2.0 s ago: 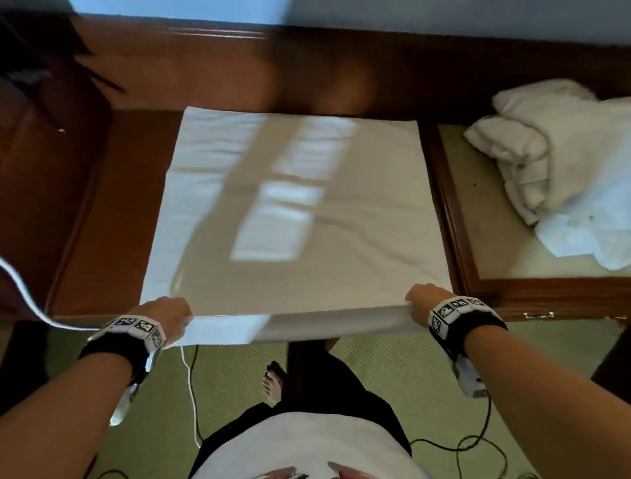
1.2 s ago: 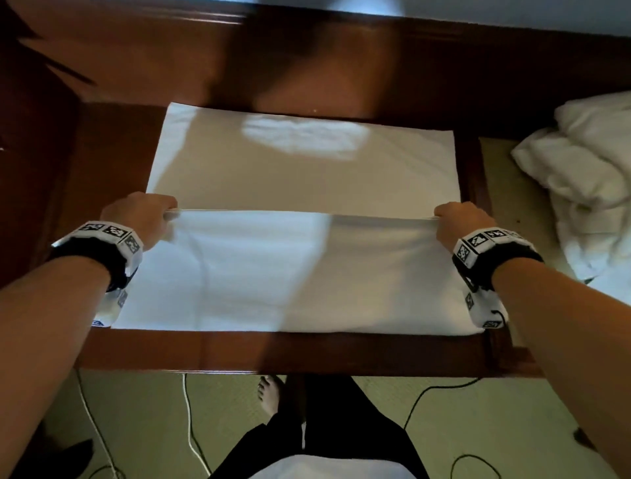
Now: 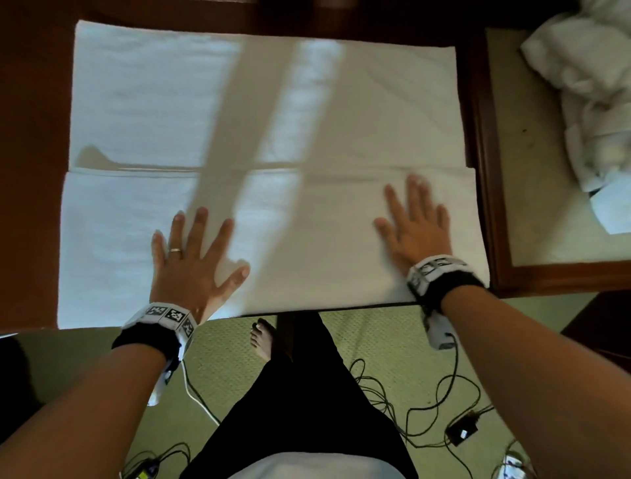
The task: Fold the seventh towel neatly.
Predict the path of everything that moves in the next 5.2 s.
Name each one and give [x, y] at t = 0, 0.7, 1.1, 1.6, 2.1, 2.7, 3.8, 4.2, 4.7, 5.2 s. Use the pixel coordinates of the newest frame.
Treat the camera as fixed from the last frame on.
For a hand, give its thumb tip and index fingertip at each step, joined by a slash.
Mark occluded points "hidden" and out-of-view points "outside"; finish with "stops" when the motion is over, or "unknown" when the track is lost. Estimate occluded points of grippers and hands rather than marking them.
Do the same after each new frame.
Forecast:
white hotel towel with gold lettering: [270, 174] [278, 177] [279, 193] [279, 193] [279, 185] [273, 237] [279, 206] [279, 211] [270, 211] [240, 213]
left hand: [243, 269]/[227, 223] [194, 239]/[174, 191] [185, 211]/[175, 197] [202, 81]/[184, 50] [179, 56]/[178, 51] [139, 197]/[130, 182] [197, 281]/[192, 236] [156, 258]/[135, 253] [262, 236]/[239, 198] [244, 226]/[213, 191]
right hand: [381, 221]/[389, 188] [340, 248]/[346, 200] [352, 225]/[358, 208] [386, 99]/[382, 65] [389, 76]/[396, 61] [433, 190]/[441, 174] [408, 271]/[399, 234] [359, 257]/[368, 257] [311, 234]/[317, 195] [444, 215]/[455, 195]

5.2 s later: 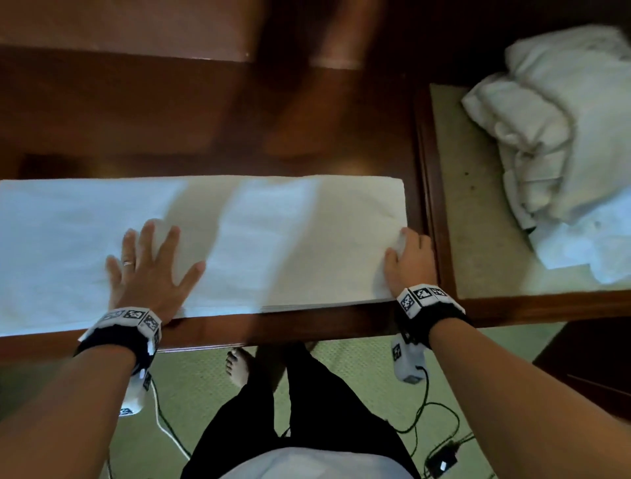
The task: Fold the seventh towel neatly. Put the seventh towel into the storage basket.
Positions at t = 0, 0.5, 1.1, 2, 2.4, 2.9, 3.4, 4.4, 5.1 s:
white hotel towel with gold lettering: [202, 249] [223, 241] [290, 206] [309, 224] [305, 229] [309, 224] [304, 227] [303, 227] [457, 250]
left hand: [201, 264]/[174, 229] [205, 261]/[178, 230] [203, 281]/[200, 256] [213, 281]/[227, 273] [206, 288]/[219, 277] [210, 291]/[224, 281] [263, 271]/[271, 220] [268, 243]/[232, 227] [451, 235]/[422, 200]
right hand: [392, 252]/[404, 233] [397, 207]/[406, 206] [318, 180]/[327, 150] [317, 329]/[320, 307] [312, 338]/[312, 310] [324, 334]/[326, 318] [306, 274]/[333, 241] [329, 262]/[359, 268] [502, 281]/[513, 285]

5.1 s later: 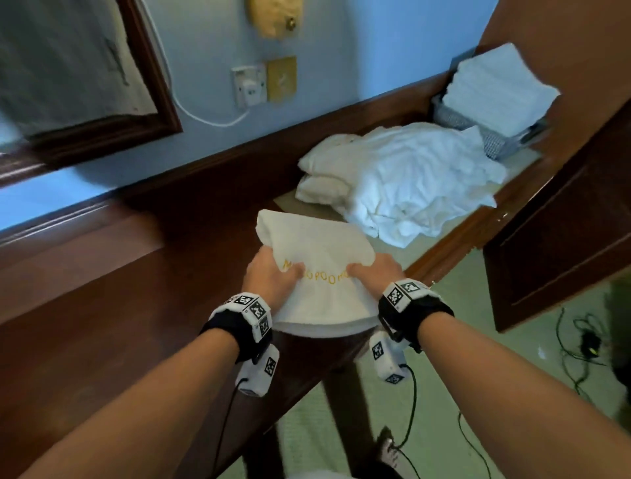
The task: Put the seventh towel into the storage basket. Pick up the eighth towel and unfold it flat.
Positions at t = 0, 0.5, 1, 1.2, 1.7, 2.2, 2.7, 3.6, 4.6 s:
white hotel towel with gold lettering: [317, 269] [544, 180] [607, 145] [621, 114] [597, 56] [556, 33] [537, 50] [533, 49] [534, 38]
left hand: [301, 263]/[281, 257] [507, 175]/[481, 172] [576, 139]/[553, 143] [594, 112]/[574, 117] [583, 68]/[569, 68] [550, 50]/[536, 53] [524, 68]/[505, 81] [499, 74]/[487, 59] [423, 120]/[412, 123]
right hand: [346, 268]/[360, 267] [551, 186]/[563, 187] [621, 153]/outside outside [610, 61]/[620, 61] [556, 41]/[560, 40] [544, 75]/[545, 74] [517, 76]/[507, 73] [465, 119]/[463, 124]

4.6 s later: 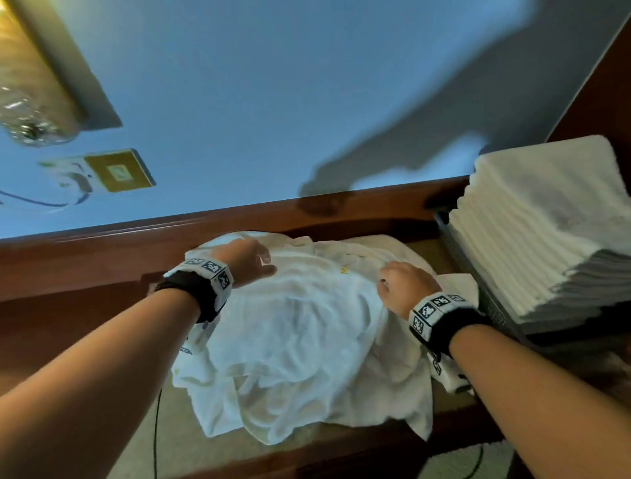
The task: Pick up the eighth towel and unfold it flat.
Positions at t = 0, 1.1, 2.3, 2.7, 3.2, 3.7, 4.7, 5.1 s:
white hotel towel with gold lettering: [301, 326] [280, 313] outside outside outside outside outside outside
left hand: [274, 268]/[268, 264] [252, 250]/[248, 250] outside outside outside outside outside outside
right hand: [382, 280]/[384, 283] [347, 251]/[343, 256] outside outside outside outside outside outside

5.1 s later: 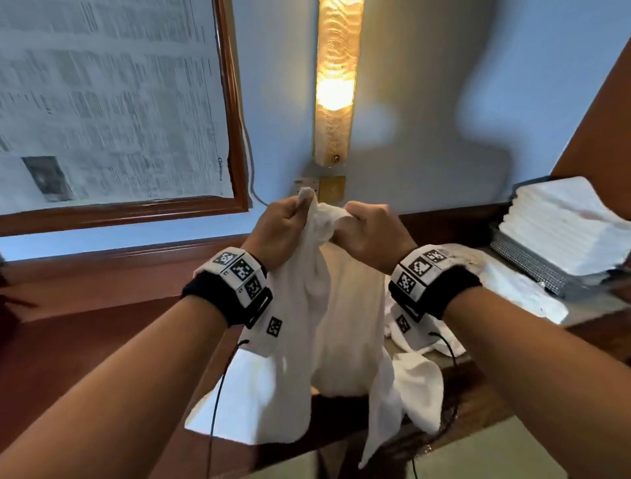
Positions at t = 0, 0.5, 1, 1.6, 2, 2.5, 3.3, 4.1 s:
white hotel towel with gold lettering: [315, 331] [281, 328] [324, 308] [300, 318] [243, 439] outside outside outside
left hand: [313, 192]/[316, 223] [246, 198]/[254, 219] [314, 161]/[314, 201] [239, 173]/[256, 204] [211, 200]/[214, 257] [141, 171]/[172, 244] unknown
right hand: [329, 226]/[349, 231] [340, 271]/[335, 273] [331, 205]/[351, 213] [336, 227]/[333, 237] [260, 237]/[302, 252] [399, 391]/[414, 400] [225, 70]/[222, 123] unknown

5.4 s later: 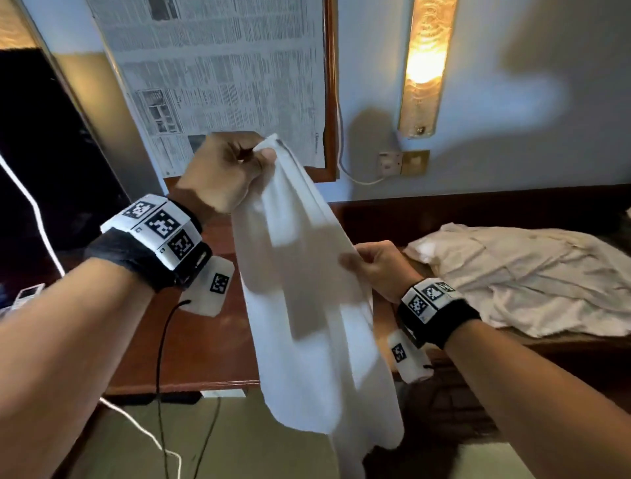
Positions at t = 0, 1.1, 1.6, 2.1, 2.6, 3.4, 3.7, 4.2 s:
white hotel towel with gold lettering: [315, 311] [297, 314] [303, 329] [271, 318] [259, 341] [271, 337] [319, 317] [361, 320]
left hand: [269, 150]/[258, 176] [224, 168]/[229, 184] [310, 211]/[315, 222] [228, 185]/[233, 204] [230, 199]/[229, 219] [277, 216]/[271, 234] [301, 251]/[295, 270] [319, 265]/[317, 280]
right hand: [340, 256]/[341, 270] [440, 320]/[439, 322] [314, 238]/[329, 256] [340, 349]/[353, 363] [409, 389]/[411, 368] [279, 216]/[297, 221] [310, 169]/[315, 176] [370, 182]/[367, 184]

